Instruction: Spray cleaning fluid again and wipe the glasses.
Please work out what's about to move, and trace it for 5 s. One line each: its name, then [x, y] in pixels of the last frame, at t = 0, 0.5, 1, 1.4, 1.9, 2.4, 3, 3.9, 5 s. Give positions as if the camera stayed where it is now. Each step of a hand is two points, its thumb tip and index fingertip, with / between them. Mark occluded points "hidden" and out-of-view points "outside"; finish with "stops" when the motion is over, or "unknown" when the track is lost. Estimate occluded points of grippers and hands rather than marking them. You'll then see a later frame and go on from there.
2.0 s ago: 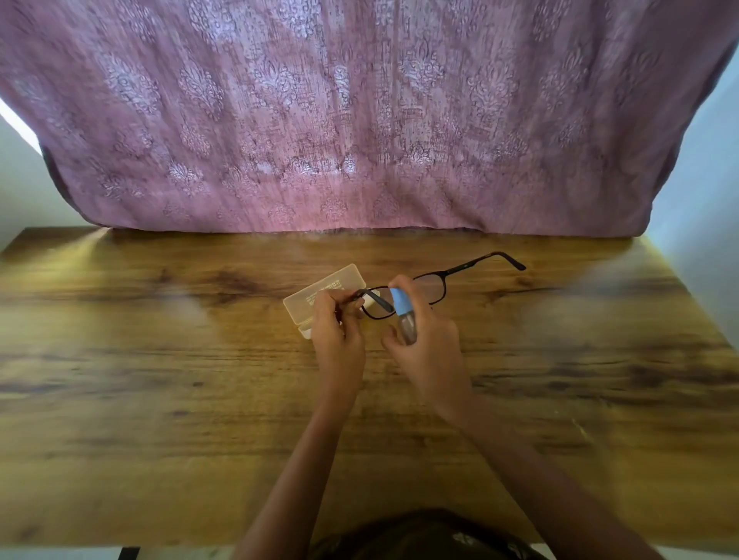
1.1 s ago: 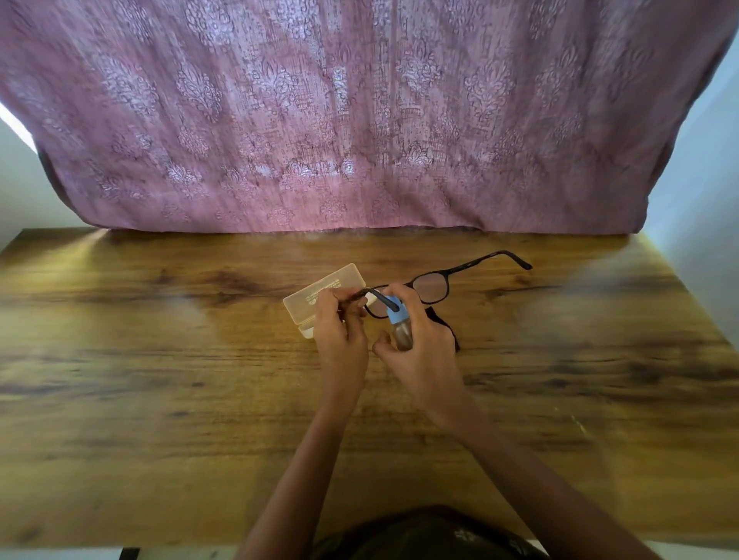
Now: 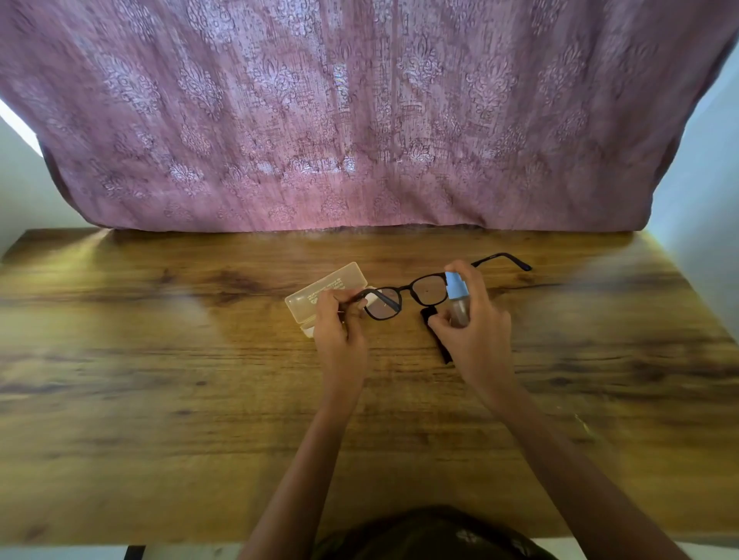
small clear spray bottle with blue top: [458, 299] [456, 305] [452, 308] [481, 307] [486, 308] stops
black glasses cloth: [436, 334] [436, 334] [436, 334] [436, 334] [436, 334] [436, 334] [441, 338] [403, 307] [388, 310]
left hand: [352, 305]/[359, 297] [353, 304]/[360, 296] [354, 306]/[359, 298] [350, 304]/[354, 298] [353, 305]/[352, 298] [368, 310]/[366, 306] [353, 312]/[359, 304] [365, 315]/[369, 306] [357, 307]/[363, 302]
right hand: [435, 311]/[443, 270] [433, 318]/[440, 277] [432, 320]/[436, 277] [466, 301]/[478, 290] [471, 311]/[484, 302] [460, 342]/[476, 340] [429, 334]/[442, 338] [409, 318]/[406, 295] [402, 326]/[388, 288]

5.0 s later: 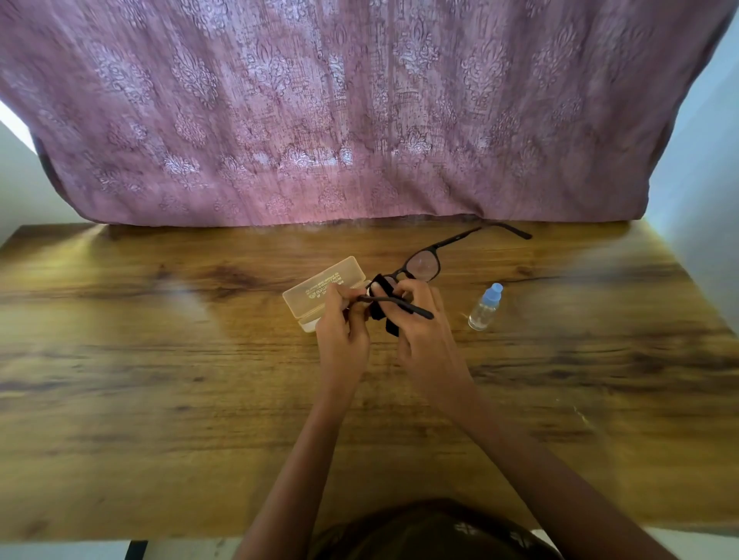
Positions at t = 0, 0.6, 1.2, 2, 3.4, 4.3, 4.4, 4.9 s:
black-framed glasses: [401, 276] [397, 274] [395, 273] [396, 271] [385, 269] [383, 268] [383, 268] [394, 286]
black glasses cloth: [386, 303] [384, 298] [386, 313] [385, 304] [389, 305] [417, 287] [430, 272] [431, 273]
left hand: [356, 301]/[361, 295] [353, 300]/[360, 295] [346, 301]/[355, 292] [354, 296]/[361, 291] [343, 298]/[354, 287] [341, 295]/[351, 288] [342, 295]/[349, 289] [352, 324]/[362, 298]
right hand: [401, 320]/[387, 282] [397, 316]/[381, 275] [403, 327]/[379, 296] [397, 314]/[378, 287] [410, 320]/[383, 288] [429, 292]/[413, 262] [440, 275]/[424, 250] [425, 267]/[422, 253]

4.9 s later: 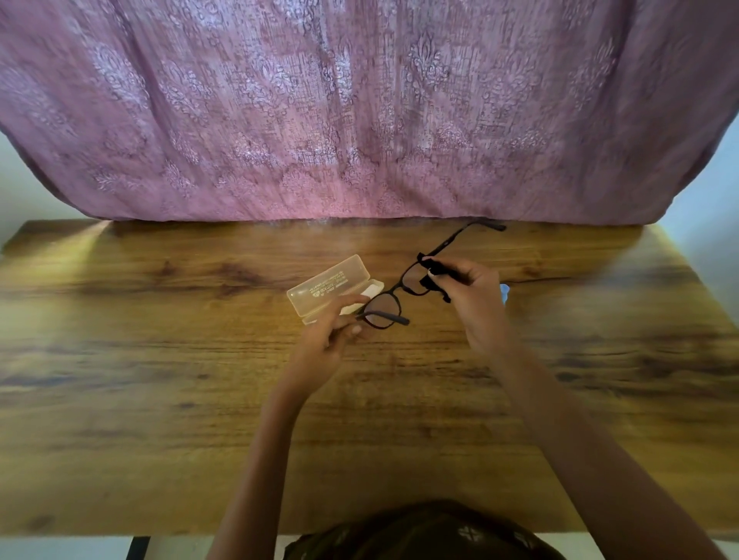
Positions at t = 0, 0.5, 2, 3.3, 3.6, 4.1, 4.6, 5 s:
black-framed glasses: [398, 288] [385, 307] [382, 310] stops
black glasses cloth: [438, 277] [415, 296] [400, 285] [405, 294] [392, 306] [395, 287] [401, 287] [395, 305]
left hand: [356, 325]/[366, 299] [386, 298]/[396, 307] [380, 300]/[388, 316] [373, 298]/[383, 316] [375, 299]/[385, 315] [371, 298]/[381, 312] stops
right hand: [431, 268]/[428, 254] [412, 285]/[402, 272] [411, 298]/[402, 279] [425, 308]/[405, 292] [417, 313]/[394, 300] [417, 303]/[396, 287] [421, 298]/[402, 282] [407, 310]/[392, 298]

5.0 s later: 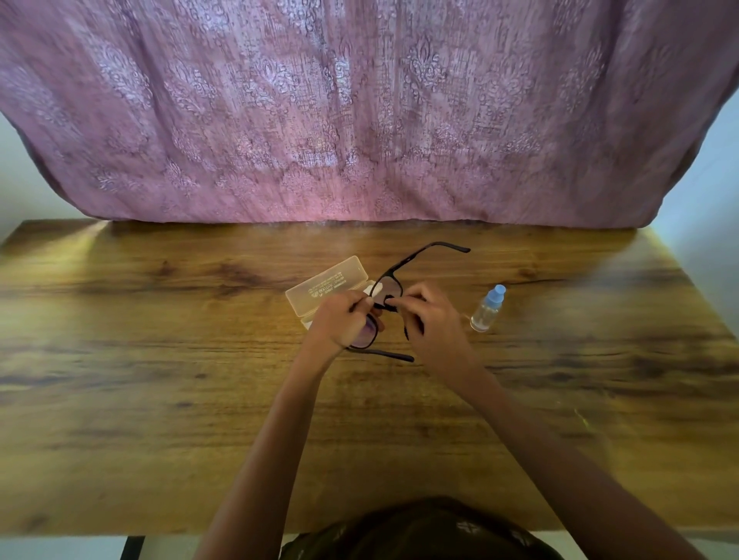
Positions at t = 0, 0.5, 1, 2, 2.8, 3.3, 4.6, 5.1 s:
black-framed glasses: [376, 307] [367, 300] [391, 296] [375, 299] [372, 299] [365, 299] [394, 270] [391, 251]
black glasses cloth: [394, 305] [402, 344] [429, 317] [403, 286] [412, 285] [440, 285] [436, 271] [427, 279]
left hand: [367, 298]/[378, 312] [360, 286]/[375, 296] [363, 275]/[366, 265] [382, 290]/[389, 294] [381, 289]/[387, 288] [363, 294]/[368, 298] [371, 314]/[388, 305] [362, 285]/[377, 284]
right hand: [405, 309]/[391, 298] [382, 324]/[377, 303] [410, 293]/[400, 282] [395, 284]/[390, 268] [414, 274]/[412, 270] [437, 272]/[436, 267] [428, 253]/[422, 255] [431, 264]/[414, 261]

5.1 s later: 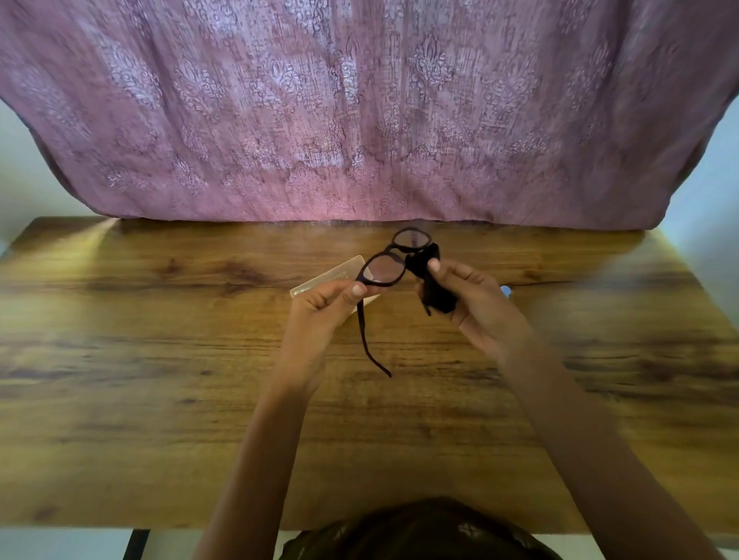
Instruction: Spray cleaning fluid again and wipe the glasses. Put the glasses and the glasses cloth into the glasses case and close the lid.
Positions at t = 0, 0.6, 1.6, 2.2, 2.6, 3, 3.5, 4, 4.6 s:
black-framed glasses: [395, 251] [393, 277] [363, 257] [388, 246] [408, 281] [416, 312] [397, 313] [383, 323] [374, 321]
black glasses cloth: [431, 279] [388, 321] [392, 370] [441, 350] stops
left hand: [366, 284]/[381, 283] [385, 278]/[395, 279] [356, 254]/[366, 259] [349, 271]/[368, 272] [360, 295]/[373, 291] [356, 321]/[376, 316] [350, 298]/[340, 286] [336, 305]/[336, 286] [326, 313]/[334, 297]
right hand: [435, 264]/[419, 262] [382, 297]/[376, 297] [380, 352]/[380, 350] [434, 312]/[433, 308] [466, 262]/[439, 282] [450, 276]/[441, 287] [445, 293]/[440, 287] [420, 314]/[417, 306] [416, 315]/[409, 298]

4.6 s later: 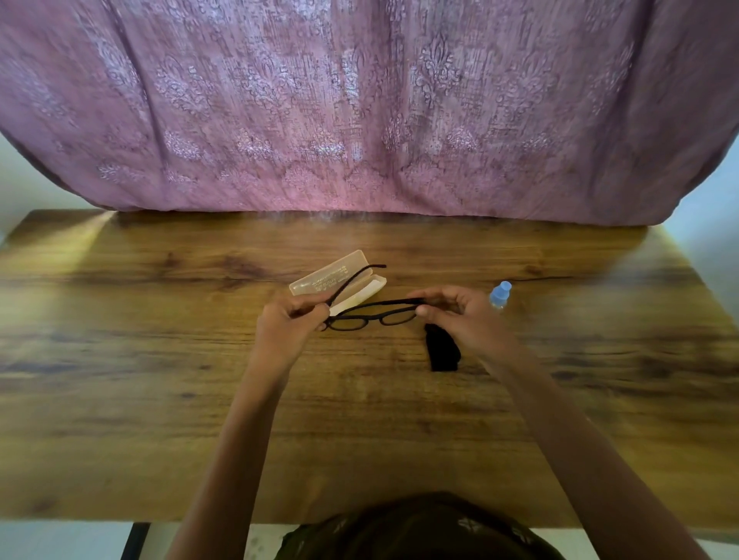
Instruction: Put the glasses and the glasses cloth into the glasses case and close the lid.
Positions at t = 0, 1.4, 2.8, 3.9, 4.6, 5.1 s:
black-framed glasses: [374, 316] [396, 301] [373, 310] [373, 300] stops
black glasses cloth: [442, 348] [442, 348] [442, 348] [418, 322] [408, 309] [405, 321]
translucent beige glasses case: [338, 285] [364, 297] [372, 300] [371, 293] stops
left hand: [325, 308]/[334, 292] [347, 326]/[326, 289] [355, 329]/[334, 286] [382, 309]/[377, 292] [396, 319]/[402, 313] [388, 313]/[392, 307]
right hand: [417, 310]/[410, 293] [433, 287]/[434, 281] [414, 297]/[420, 295] [417, 317]/[430, 298] [421, 316]/[419, 292] [420, 314]/[417, 302]

